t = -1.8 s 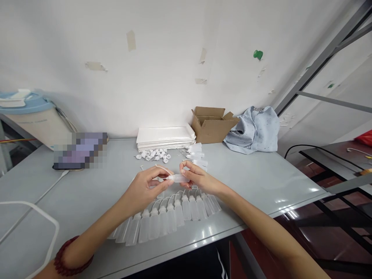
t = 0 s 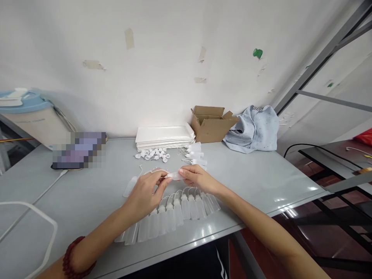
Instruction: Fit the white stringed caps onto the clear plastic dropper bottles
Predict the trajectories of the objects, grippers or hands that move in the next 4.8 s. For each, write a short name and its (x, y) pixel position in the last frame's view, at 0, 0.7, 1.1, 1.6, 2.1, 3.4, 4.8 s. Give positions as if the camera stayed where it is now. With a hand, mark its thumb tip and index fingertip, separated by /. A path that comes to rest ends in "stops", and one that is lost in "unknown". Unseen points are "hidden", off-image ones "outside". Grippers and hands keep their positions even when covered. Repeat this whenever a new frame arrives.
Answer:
clear plastic dropper bottle: (176, 176) (198, 165) (195, 169) (195, 166) (200, 161) stops
clear plastic dropper bottle: (213, 203) (213, 203) (213, 203) (213, 203) (213, 203) (214, 188) (176, 176)
small white cap: (169, 176) (184, 170) (190, 167) (190, 166) (191, 165) (191, 165) hidden
small white cap: hidden hidden hidden hidden hidden (163, 169) (170, 175)
left hand: (172, 178)/(171, 183) (151, 164)/(154, 163) (161, 167)/(169, 163) (158, 167)/(166, 168) (161, 169)/(166, 170) (167, 171)/(165, 169) (173, 175)/(172, 174)
right hand: (179, 170)/(186, 181) (196, 155)/(197, 152) (198, 171)/(199, 162) (189, 166)/(190, 164) (173, 185)/(166, 183) (213, 190)/(219, 189) (180, 174)/(171, 175)

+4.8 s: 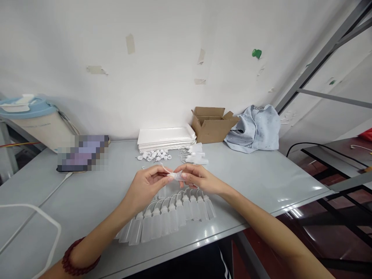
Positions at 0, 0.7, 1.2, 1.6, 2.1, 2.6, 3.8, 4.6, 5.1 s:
clear plastic dropper bottle: (178, 177) (180, 177) (181, 177) (183, 180) (180, 175) (178, 178) (182, 179) (196, 159) (198, 160)
small white cap: (171, 176) (172, 177) (173, 177) (174, 181) (172, 177) (172, 179) (177, 182) (189, 159) (189, 159)
left hand: (174, 176)/(174, 175) (174, 176)/(172, 186) (174, 177)/(173, 182) (174, 183)/(172, 188) (174, 176)/(171, 188) (173, 182)/(173, 184) (175, 187)/(178, 180) (165, 159)/(170, 155) (168, 158)/(171, 163)
right hand: (181, 175)/(173, 176) (182, 171)/(180, 173) (182, 169)/(181, 172) (182, 169)/(182, 172) (178, 177)/(176, 175) (181, 174)/(180, 180) (180, 170)/(193, 180) (198, 152)/(196, 149) (186, 164)/(181, 164)

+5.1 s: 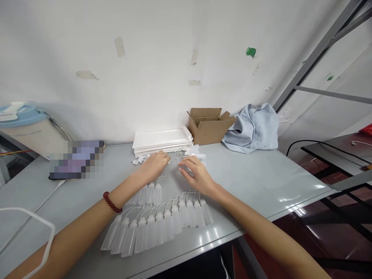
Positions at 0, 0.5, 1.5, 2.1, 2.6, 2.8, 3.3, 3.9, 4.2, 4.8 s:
clear plastic dropper bottle: (158, 193) (160, 190) (174, 175) (168, 185) (170, 188) (171, 187) (170, 186) (172, 184) (171, 184) (174, 187)
small white cap: (168, 160) (157, 172) (156, 175) (160, 184) (164, 188) (165, 187) (165, 186) (166, 184) (166, 185) (168, 187)
left hand: (164, 162)/(168, 166) (160, 174)/(155, 176) (158, 177)/(158, 177) (164, 185)/(164, 189) (165, 188)/(165, 196) (166, 189)/(168, 192) (167, 184)/(164, 198) (167, 183)/(165, 197) (169, 188)/(171, 182) (167, 186)/(169, 190)
right hand: (182, 168)/(177, 167) (165, 197)/(156, 193) (172, 182)/(174, 181) (175, 191)/(174, 191) (172, 193)/(174, 193) (172, 190)/(176, 189) (170, 189)/(177, 185) (171, 186)/(178, 183) stops

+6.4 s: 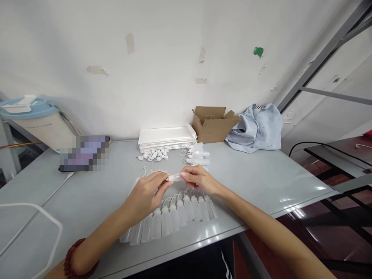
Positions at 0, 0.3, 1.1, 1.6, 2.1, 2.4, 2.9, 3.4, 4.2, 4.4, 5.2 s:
clear plastic dropper bottle: (176, 177) (176, 175) (177, 181) (182, 177) (198, 150) (197, 154) (201, 157) (201, 157) hidden hidden hidden
clear plastic dropper bottle: (210, 207) (210, 207) (210, 207) (210, 207) (210, 207) (210, 207) (210, 207) (212, 202) (185, 182) (184, 181) (183, 176)
small white cap: hidden hidden hidden hidden hidden (166, 155) (167, 157) (161, 160) (178, 175) stops
left hand: (170, 182)/(171, 185) (173, 178)/(171, 192) (172, 186)/(167, 194) (169, 179)/(174, 178) (152, 160)/(157, 157) (167, 158)/(167, 153) (169, 158)/(168, 159) (163, 162)/(160, 163) (180, 175)/(180, 176) (181, 177)/(181, 180) (177, 177)/(179, 176)
right hand: (181, 173)/(182, 182) (181, 173)/(179, 180) (179, 178)/(182, 184) (182, 166)/(196, 175) (199, 149)/(203, 153) (197, 154)/(203, 154) (210, 204)/(225, 205) (210, 202)/(223, 202) (189, 189)/(186, 191) (185, 189)/(186, 191) (184, 173)/(184, 173)

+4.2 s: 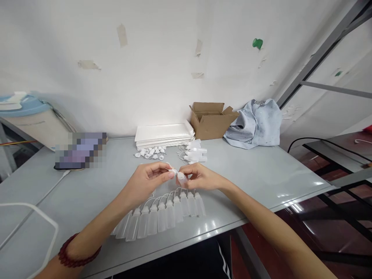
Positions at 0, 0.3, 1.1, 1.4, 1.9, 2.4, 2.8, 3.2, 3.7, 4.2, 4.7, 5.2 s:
clear plastic dropper bottle: (181, 179) (179, 178) (178, 173) (178, 173) (182, 176) (175, 168) (175, 169) (178, 168) (177, 166) (176, 166) (178, 172) (179, 179)
small white cap: (173, 172) (175, 174) (174, 172) (174, 172) (174, 176) (167, 169) (169, 170) (170, 169) (168, 168) (166, 167) (170, 175) (174, 181)
left hand: (175, 172)/(176, 173) (176, 174)/(177, 177) (172, 174)/(175, 173) (174, 170)/(173, 180) (176, 180)/(176, 181) (170, 166)/(165, 181) (173, 173)/(172, 175) (171, 166)/(171, 179) (175, 176)/(175, 175) (167, 164)/(164, 179) (175, 178)/(165, 192) (173, 185)/(168, 193)
right hand: (184, 186)/(182, 187) (180, 186)/(181, 188) (179, 170)/(179, 170) (180, 169)/(180, 171) (181, 168)/(183, 172) (178, 172)/(177, 168) (180, 165)/(185, 173) (179, 170)/(180, 167) (181, 169)/(181, 164) (182, 168)/(181, 163) (181, 171)/(182, 169) (180, 177)/(188, 185)

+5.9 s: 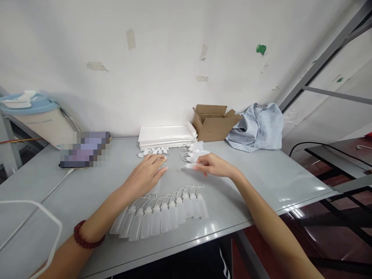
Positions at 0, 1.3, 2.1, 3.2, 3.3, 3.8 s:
clear plastic dropper bottle: (192, 166) (199, 169) (199, 169) hidden hidden hidden
clear plastic dropper bottle: (202, 207) (203, 205) (208, 190) (185, 177) (184, 176) (183, 174)
small white cap: hidden (163, 162) (162, 161) (180, 176) stops
left hand: (168, 169)/(169, 162) (165, 162)/(165, 170) (166, 163)/(163, 160) (180, 177)/(185, 176) (180, 176)/(182, 177) (178, 176)/(181, 176)
right hand: (193, 168)/(201, 172) (204, 203)/(221, 206) (206, 192)/(214, 191) (186, 178)/(180, 181) (185, 176)/(179, 179) (184, 169)/(182, 176)

